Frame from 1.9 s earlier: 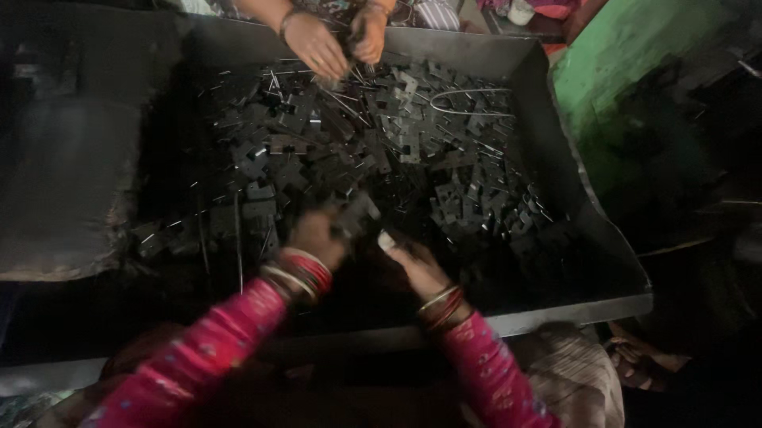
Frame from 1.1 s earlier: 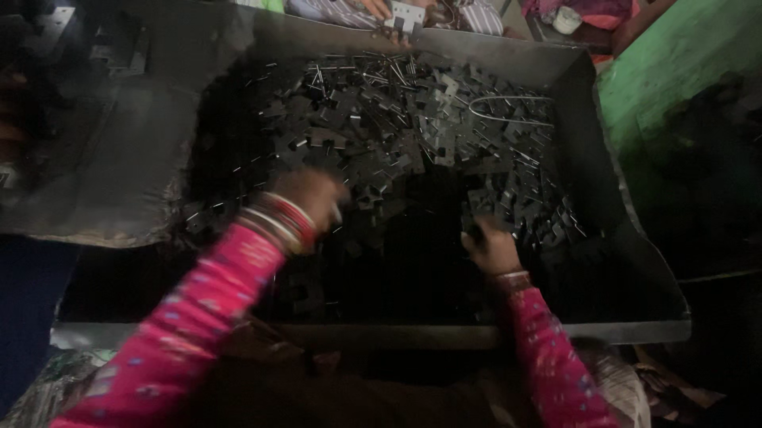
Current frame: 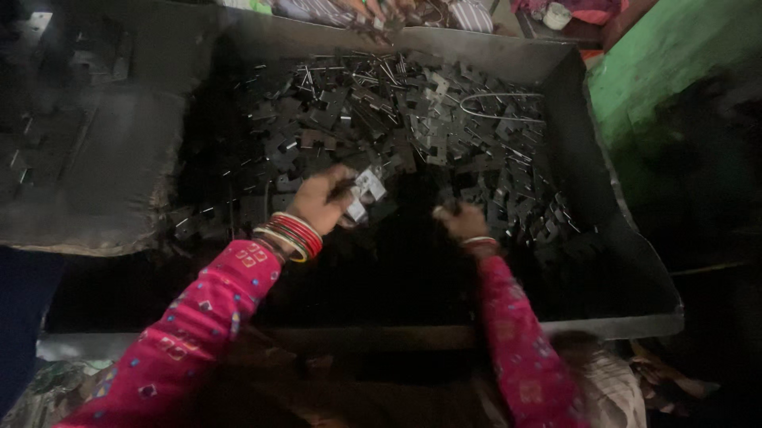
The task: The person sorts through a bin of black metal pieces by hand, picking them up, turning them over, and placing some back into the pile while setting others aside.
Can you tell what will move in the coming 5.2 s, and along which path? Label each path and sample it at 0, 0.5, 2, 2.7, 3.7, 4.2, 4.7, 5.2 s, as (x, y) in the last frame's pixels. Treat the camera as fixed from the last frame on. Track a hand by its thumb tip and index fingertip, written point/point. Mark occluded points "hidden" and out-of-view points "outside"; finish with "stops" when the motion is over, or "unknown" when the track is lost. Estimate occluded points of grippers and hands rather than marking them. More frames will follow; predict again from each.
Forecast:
notched metal hinge plate: (364, 194) (395, 238) hidden hidden hidden hidden hidden hidden
notched metal hinge plate: (449, 204) (414, 256) hidden hidden hidden hidden hidden hidden
notched metal hinge plate: hidden hidden hidden (359, 176) (382, 222) (395, 252) (216, 85) hidden
notched metal hinge plate: hidden hidden hidden hidden hidden hidden (466, 226) (485, 207)
left hand: (357, 193)/(361, 179) (406, 266)/(396, 244) (342, 263)/(338, 263) (372, 206)/(361, 189) (390, 241)/(385, 227) (394, 248)/(393, 224) (228, 126)/(232, 133) (271, 138)/(260, 132)
right hand: (443, 212)/(449, 208) (427, 237)/(413, 232) (545, 223)/(537, 219) (387, 279)/(386, 268) (421, 237)/(409, 233) (445, 237)/(455, 226) (482, 231)/(477, 227) (503, 231)/(488, 226)

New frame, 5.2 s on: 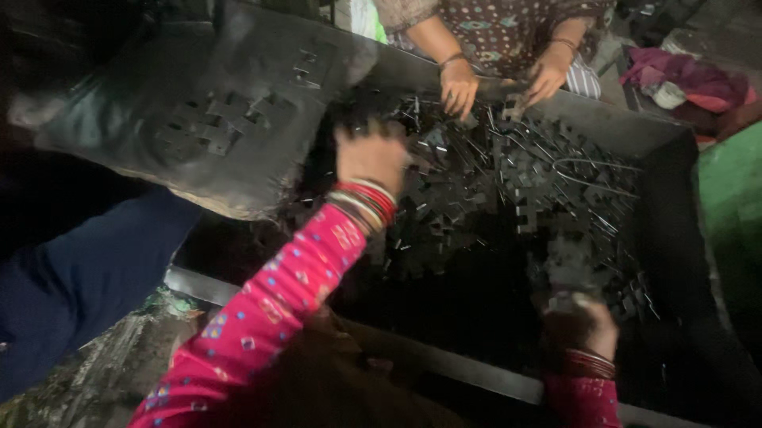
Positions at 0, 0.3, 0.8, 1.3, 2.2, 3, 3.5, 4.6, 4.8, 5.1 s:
notched metal hinge plate: (569, 271) (635, 315) (527, 300) (449, 290) (489, 271) hidden hidden hidden hidden hidden
notched metal hinge plate: hidden hidden hidden hidden hidden hidden hidden (448, 224) (446, 179) (468, 257)
notched metal hinge plate: hidden hidden hidden hidden hidden hidden (549, 282) (488, 283) (568, 294) (509, 284)
left hand: (391, 158)/(383, 151) (406, 247)/(403, 242) (391, 241)/(386, 240) (416, 243)/(405, 234) (448, 236)/(446, 227) (420, 192)/(411, 188) (395, 212)/(397, 200) (458, 213)/(456, 201) (454, 174)/(457, 168) (483, 281)/(474, 262)
right hand: (583, 300)/(567, 291) (654, 307)/(627, 295) (427, 320)/(431, 311) (440, 311)/(441, 298) (485, 282)/(478, 271) (530, 295)/(543, 281) (543, 275)/(543, 265) (483, 290)/(481, 275) (570, 277)/(556, 273) (505, 278)/(488, 273)

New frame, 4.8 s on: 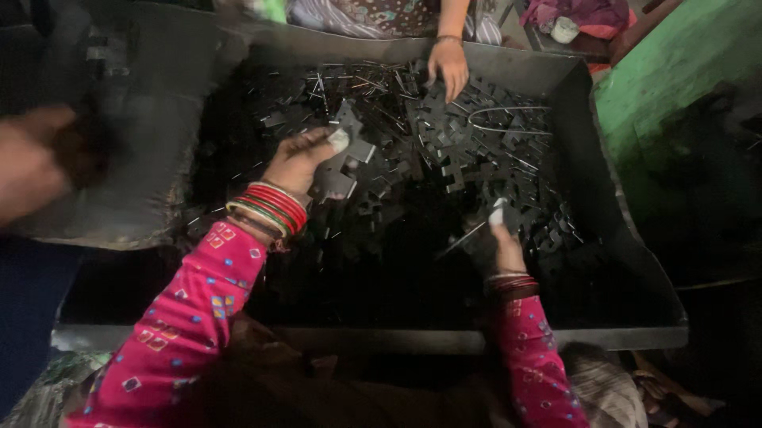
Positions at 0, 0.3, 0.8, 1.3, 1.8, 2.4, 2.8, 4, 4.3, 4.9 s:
notched metal hinge plate: (343, 155) (391, 226) (397, 217) hidden hidden hidden hidden hidden hidden hidden
notched metal hinge plate: (491, 235) (437, 242) hidden hidden hidden hidden hidden hidden hidden hidden
notched metal hinge plate: hidden hidden hidden (496, 223) (490, 233) (454, 246) hidden hidden hidden hidden
notched metal hinge plate: hidden hidden hidden hidden hidden hidden (373, 209) (391, 231) (241, 119) hidden
left hand: (347, 148)/(352, 140) (409, 246)/(399, 229) (381, 222)/(383, 204) (159, 120)/(161, 126) (335, 188)/(330, 189) (338, 239)/(336, 235) (370, 218)/(365, 206) (405, 264)/(399, 245) (262, 150)/(262, 154) (345, 201)/(339, 201)
right hand: (489, 220)/(477, 219) (431, 237)/(416, 236) (470, 262)/(478, 247) (482, 227)/(494, 215) (521, 226)/(514, 221) (446, 251)/(452, 247) (416, 268)/(416, 264) (428, 237)/(412, 234) (451, 239)/(469, 231) (445, 253)/(452, 229)

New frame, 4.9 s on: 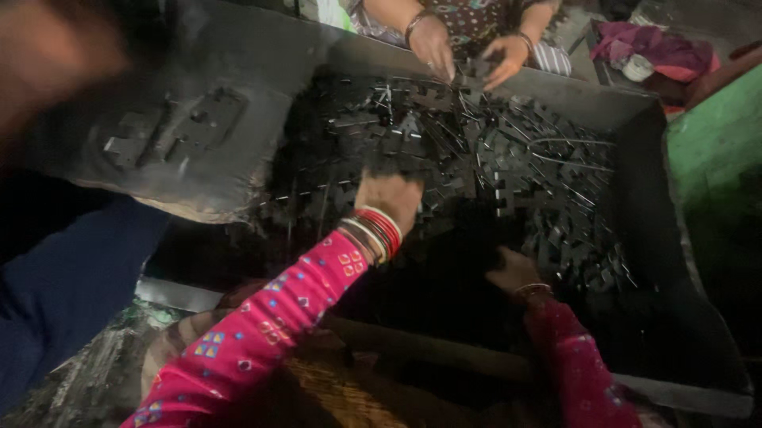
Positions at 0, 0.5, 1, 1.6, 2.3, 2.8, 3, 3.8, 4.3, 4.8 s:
notched metal hinge plate: hidden (559, 243) (510, 257) (547, 285) hidden hidden hidden hidden hidden hidden
notched metal hinge plate: hidden hidden hidden hidden hidden hidden hidden (614, 276) (517, 253) (458, 257)
notched metal hinge plate: hidden hidden hidden hidden hidden hidden hidden hidden (418, 226) (418, 253)
left hand: (408, 203)/(402, 203) (389, 245)/(389, 247) (449, 239)/(443, 228) (439, 185)/(437, 181) (243, 115)/(224, 113) (411, 221)/(406, 225) (407, 261)/(405, 263) (404, 235)/(395, 232) (439, 197)/(425, 181) (439, 236)/(433, 225)
right hand: (490, 271)/(500, 249) (590, 251)/(591, 248) (491, 275)/(490, 266) (552, 262)/(539, 258) (524, 317)/(533, 303) (545, 346)/(543, 317) (546, 343)/(546, 311) (657, 294)/(639, 283) (510, 261)/(503, 246) (461, 271)/(465, 257)

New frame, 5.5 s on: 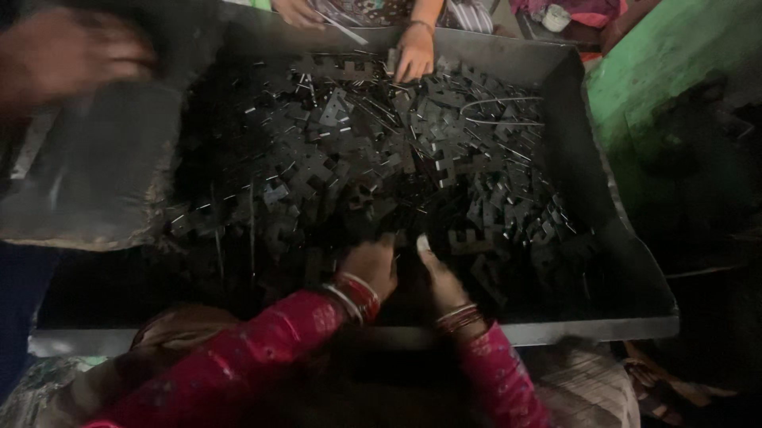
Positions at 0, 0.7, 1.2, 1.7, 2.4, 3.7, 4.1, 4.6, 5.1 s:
notched metal hinge plate: hidden hidden (561, 238) (521, 243) (476, 248) hidden hidden hidden hidden
notched metal hinge plate: (441, 301) (441, 301) (441, 301) (441, 301) (441, 301) hidden (451, 272) (444, 260) (438, 251)
left hand: (398, 267)/(387, 244) (107, 97)/(66, 81) (359, 286)/(359, 279) (357, 274)/(356, 264) (368, 188)/(372, 173) (344, 197)/(342, 198) (349, 292)/(338, 284) (347, 271)/(343, 272) (377, 212)/(380, 217)
right hand: (429, 240)/(416, 242) (462, 256)/(464, 235) (593, 237)/(572, 217) (416, 265)/(412, 254) (493, 227)/(479, 220) (432, 312)/(428, 289) (457, 279)/(446, 259) (425, 282)/(425, 271) (427, 264)/(425, 255)

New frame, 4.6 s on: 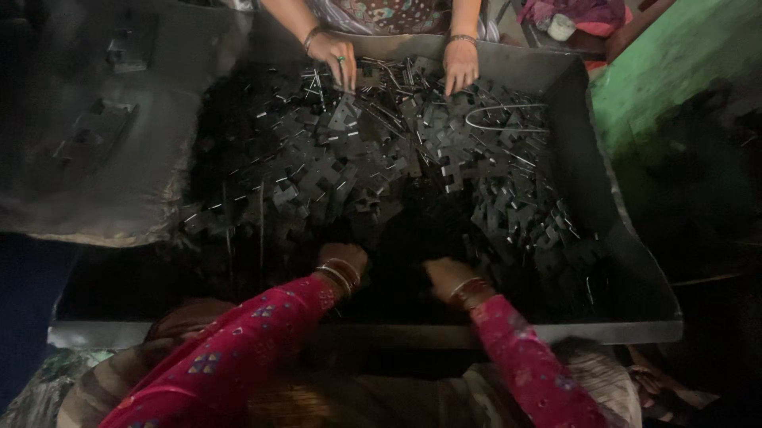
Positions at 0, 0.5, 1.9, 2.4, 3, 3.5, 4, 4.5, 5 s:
notched metal hinge plate: hidden hidden hidden hidden (546, 248) (440, 240) (439, 240) (507, 238) hidden
notched metal hinge plate: hidden hidden hidden hidden (369, 214) (382, 222) (376, 231) (380, 197) (298, 170)
left hand: (351, 271)/(347, 271) (381, 211)/(384, 217) (84, 108)/(86, 109) (276, 136)/(273, 143) (371, 241)/(376, 231) (369, 238)/(366, 232) (373, 223)/(376, 210) (365, 180)/(375, 186) (294, 203)/(288, 201)
right hand: (428, 282)/(427, 271) (429, 264)/(428, 255) (470, 273)/(479, 260) (461, 254)/(464, 248) (552, 240)/(541, 224) (455, 246)/(447, 230) (452, 251)/(444, 232) (512, 222)/(504, 216) (397, 259)/(393, 240)

